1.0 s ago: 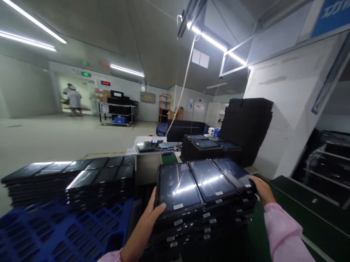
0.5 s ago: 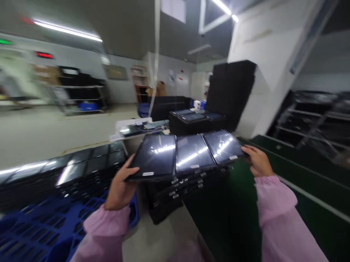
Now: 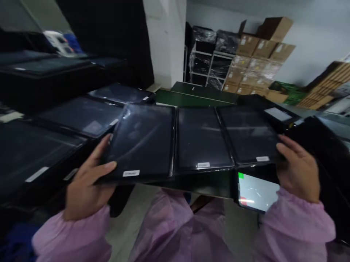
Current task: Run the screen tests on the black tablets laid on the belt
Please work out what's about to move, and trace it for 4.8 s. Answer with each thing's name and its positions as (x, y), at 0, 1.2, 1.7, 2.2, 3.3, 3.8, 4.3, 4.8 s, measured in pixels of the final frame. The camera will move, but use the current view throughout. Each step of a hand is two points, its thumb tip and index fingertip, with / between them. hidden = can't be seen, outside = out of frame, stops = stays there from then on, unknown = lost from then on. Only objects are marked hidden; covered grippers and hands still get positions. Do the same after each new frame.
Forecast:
black tray of three tablets: (201, 138) (187, 163) stops

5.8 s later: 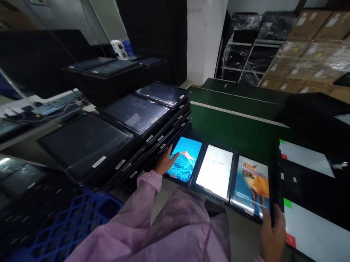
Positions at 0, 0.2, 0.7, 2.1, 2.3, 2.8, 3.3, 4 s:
left hand: (178, 153)/(174, 145) (171, 159)/(169, 152) (168, 167)/(165, 158) (174, 167)/(167, 153) (175, 166)/(168, 153) (184, 178)/(185, 168) (202, 195)/(208, 185) (202, 195)/(207, 180)
right hand: (266, 206)/(275, 203) (273, 212)/(276, 205) (262, 202)/(275, 200) (259, 200)/(274, 198) (258, 198)/(274, 198) (269, 202)/(274, 198) (276, 206)/(274, 201) (196, 224)/(191, 224)

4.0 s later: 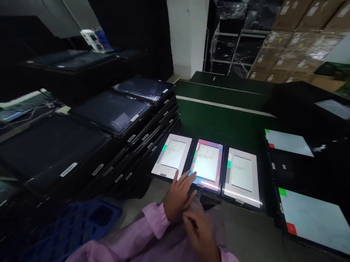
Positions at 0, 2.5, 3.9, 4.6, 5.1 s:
left hand: (193, 190)/(197, 175) (176, 170)/(178, 161) (247, 179)/(254, 173) (224, 178)/(227, 177) (216, 179)/(220, 178)

